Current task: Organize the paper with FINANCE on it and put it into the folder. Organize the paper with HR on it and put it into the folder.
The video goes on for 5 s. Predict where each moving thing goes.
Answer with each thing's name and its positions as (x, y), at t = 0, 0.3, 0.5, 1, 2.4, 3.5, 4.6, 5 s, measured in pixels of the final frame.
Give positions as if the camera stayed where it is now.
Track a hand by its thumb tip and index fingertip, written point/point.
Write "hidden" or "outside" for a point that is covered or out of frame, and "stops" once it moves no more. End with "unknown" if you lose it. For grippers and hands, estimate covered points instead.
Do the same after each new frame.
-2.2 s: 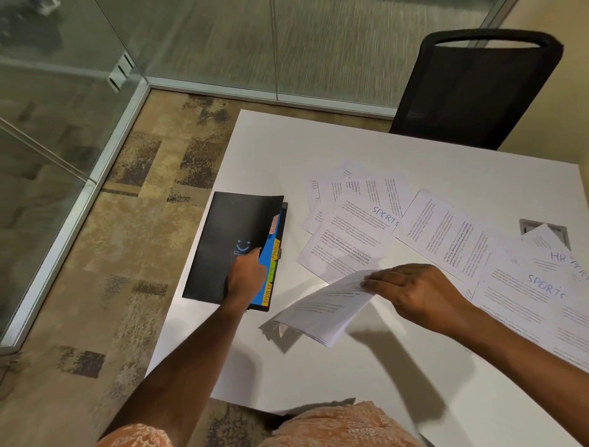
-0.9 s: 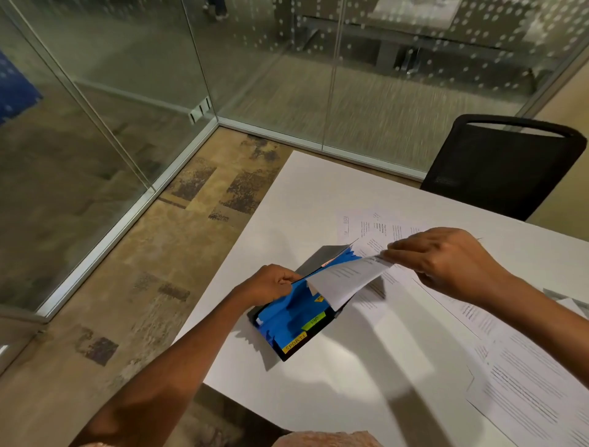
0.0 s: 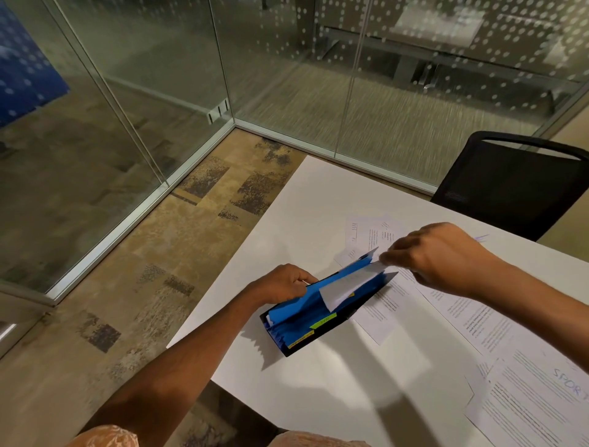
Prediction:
black expanding folder with colored tabs: (322, 307) (315, 303) (313, 301) (323, 303) (331, 325) (284, 264) (280, 264) (298, 254)
stack of FINANCE papers: (359, 281) (363, 300) (355, 305) (332, 317) (329, 313) (306, 253) hidden hidden
left hand: (298, 288)/(312, 282) (299, 285)/(314, 278) (302, 287)/(316, 279) (308, 295)/(321, 285) (304, 296)/(319, 287) (292, 274)/(287, 253) (311, 290)/(315, 278) (348, 294)/(355, 286)
right hand: (401, 263)/(381, 260) (389, 297)/(381, 296) (374, 306)/(367, 306) (350, 320)/(345, 317) (353, 338)/(347, 328) (378, 329)/(373, 325) (427, 382)/(424, 388) (430, 378)/(435, 382)

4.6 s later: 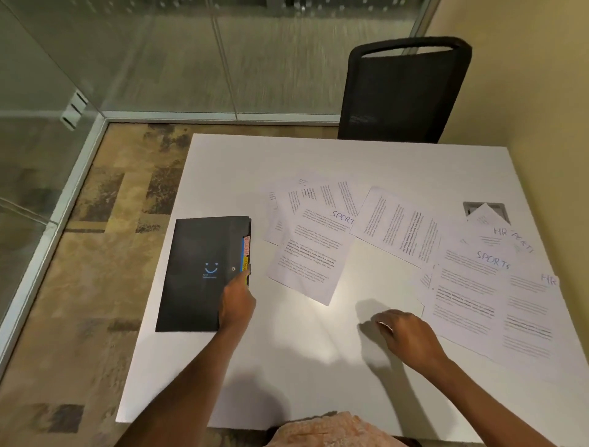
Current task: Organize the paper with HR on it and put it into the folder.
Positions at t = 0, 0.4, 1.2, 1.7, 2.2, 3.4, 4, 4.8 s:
black expanding folder with colored tabs: (204, 274) (234, 258) stops
printed sheet marked HR: (529, 318) (529, 318) (529, 318) (529, 318) (526, 337) (538, 338) (439, 323) (442, 324)
left hand: (247, 287)/(247, 272) (286, 273)/(290, 262) (341, 307)/(342, 289) (356, 323)/(361, 307) (363, 325)/(361, 311) (427, 333)/(415, 340) (392, 315)/(392, 302) (386, 325)/(381, 313)
right hand: (381, 325)/(381, 331) (383, 318)/(389, 318) (382, 349)/(419, 323) (449, 336)/(461, 330) (510, 366)/(558, 386) (576, 397)/(580, 399) (474, 346)/(478, 350) (464, 311)/(503, 296)

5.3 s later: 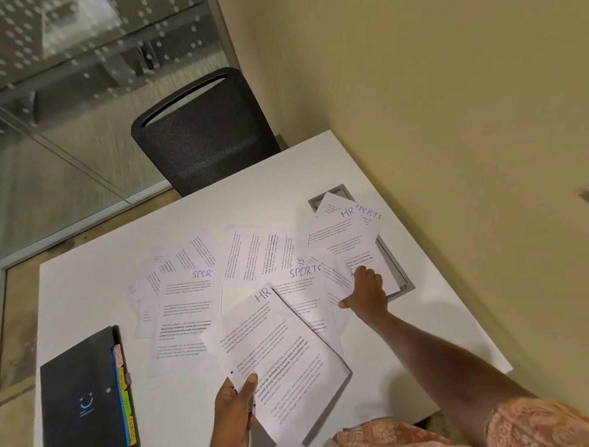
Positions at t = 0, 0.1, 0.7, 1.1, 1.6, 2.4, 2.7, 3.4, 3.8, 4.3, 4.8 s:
printed sheet marked HR: (276, 361) (275, 362) (260, 356) (263, 342) (276, 319) (277, 339) (273, 348) (268, 355) (261, 353) (254, 349) (227, 360)
printed sheet marked HR: (335, 278) (334, 278) (352, 266) (352, 248) (325, 276) (285, 257) (270, 264) (264, 268) (255, 268) (242, 258) (204, 272)
printed sheet marked HR: (348, 245) (348, 245) (348, 245) (348, 245) (348, 245) (348, 245) (348, 245) (342, 257) (353, 243) (316, 253) (250, 289)
left hand: (260, 375)/(249, 365) (254, 378)/(247, 367) (238, 372)/(235, 356) (238, 354)/(239, 337) (244, 321)/(249, 321) (245, 338)/(248, 323) (239, 347)/(242, 334) (235, 354)/(235, 340) (227, 355)/(229, 340) (222, 351)/(225, 336) (197, 367)/(202, 358)
right hand: (339, 306)/(360, 281) (343, 302)/(359, 286) (381, 255)/(382, 251) (391, 219)/(391, 212) (329, 244)/(330, 239) (322, 280)/(332, 277) (363, 286)/(401, 279) (372, 286)/(378, 283) (390, 267)/(392, 266) (361, 284)/(362, 279) (295, 332)/(292, 325)

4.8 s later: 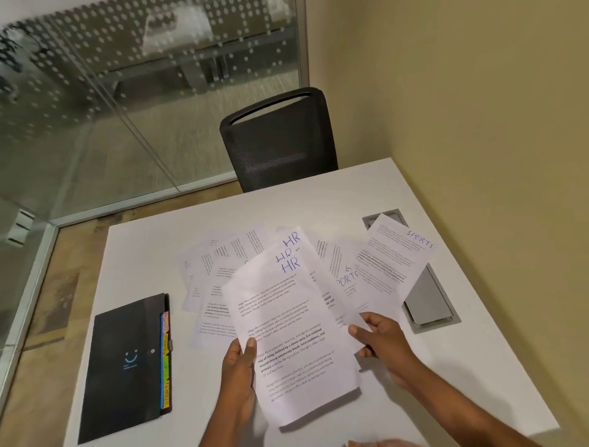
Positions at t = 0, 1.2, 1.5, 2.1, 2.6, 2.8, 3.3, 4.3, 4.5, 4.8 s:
printed sheet marked HR: (291, 339) (211, 402) (186, 411) (173, 406) (162, 399) (160, 394) (156, 390) (163, 401) (165, 401) (168, 404)
printed sheet marked HR: (281, 256) (205, 313) (184, 317) (171, 318) (161, 315) (159, 311) (157, 310) (167, 319) stops
printed sheet marked HR: (318, 281) (151, 324) (125, 330) (96, 330) (81, 322) (80, 315) (86, 305) (85, 315) (84, 316) (85, 321)
printed sheet marked HR: (232, 251) (232, 251) (232, 251) (232, 251) (232, 251) (232, 251) (223, 263) (228, 265) stops
printed sheet marked SPORTS: (216, 309) (216, 309) (234, 298) (285, 307) (313, 300) (320, 305) stops
left hand: (255, 342)/(259, 336) (179, 416)/(177, 399) (156, 422)/(154, 406) (138, 418)/(138, 405) (128, 410)/(130, 396) (127, 404)/(133, 393) (126, 403)/(131, 397) (136, 412)/(138, 405) (138, 413)/(141, 404) (137, 417)/(142, 410)
right hand: (351, 331)/(348, 324) (310, 333)/(316, 295) (252, 373)/(251, 336) (306, 386)/(309, 351) (298, 322)/(302, 320) (249, 315)/(249, 304) (207, 330)/(212, 288) (218, 325)/(228, 293) (220, 329)/(230, 296) (222, 322)/(231, 294)

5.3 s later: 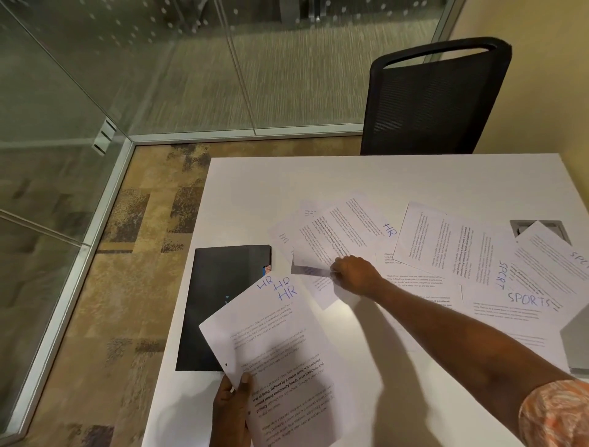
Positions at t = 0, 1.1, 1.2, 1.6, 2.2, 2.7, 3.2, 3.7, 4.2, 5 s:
printed sheet marked HR: (278, 369) (278, 381) (277, 381) (277, 388) (281, 389) (284, 389) (284, 394) (289, 385) (257, 361) (257, 373)
printed sheet marked HR: (281, 283) (280, 291) (278, 292) (277, 299) (279, 302) (284, 300) (282, 302) hidden hidden hidden
printed sheet marked HR: (265, 282) (263, 292) (262, 293) (260, 300) (264, 301) (268, 300) (266, 302) hidden hidden hidden
printed sheet marked HR: (341, 232) (350, 250) (350, 252) (346, 254) (345, 256) (346, 254) (347, 253) (327, 267) (312, 374) (309, 393)
printed sheet marked SPORTS: (319, 281) (329, 283) (327, 284) (343, 268) stops
left hand: (247, 374)/(246, 365) (245, 387)/(240, 375) (244, 387)/(238, 376) (244, 396)/(238, 382) (248, 396)/(244, 389) (254, 396)/(250, 385) (251, 401)/(250, 388) (258, 387)/(256, 376) (266, 386)/(276, 382) (277, 398)/(274, 385)
right hand: (335, 272)/(341, 274) (373, 316)/(355, 313) (371, 319)/(353, 304) (359, 321)/(354, 319) (346, 317)/(346, 306) (340, 318)/(347, 305) (340, 312)/(345, 300) (345, 296)/(333, 286) (364, 378)/(342, 381) (357, 388)/(336, 391)

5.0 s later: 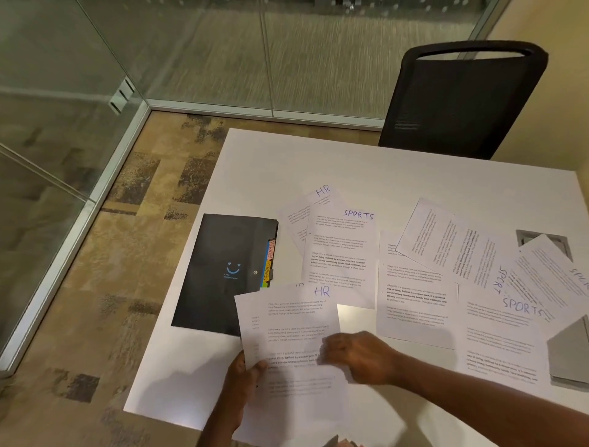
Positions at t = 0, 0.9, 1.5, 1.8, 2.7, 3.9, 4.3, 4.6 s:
printed sheet marked HR: (250, 336) (246, 328) (246, 327) (247, 324) (245, 277) (321, 282) (317, 288) hidden
printed sheet marked HR: (299, 359) (294, 339) (294, 342) (297, 341) (317, 306) hidden hidden hidden
printed sheet marked HR: (302, 217) (300, 216) (302, 213) (317, 199) (467, 186) (389, 326) (381, 312) (377, 322)
left hand: (267, 362)/(266, 350) (258, 361)/(256, 348) (259, 361)/(256, 347) (260, 356)/(258, 343) (273, 313)/(270, 295) (337, 314)/(335, 296) (341, 313)/(334, 293) (344, 317)/(338, 298)
right hand: (344, 363)/(324, 363) (324, 200)/(331, 186) (340, 198)/(342, 196) (354, 187)/(359, 188) (527, 112)/(531, 109) (414, 307)/(418, 280) (400, 323)/(413, 298) (396, 333)/(410, 318)

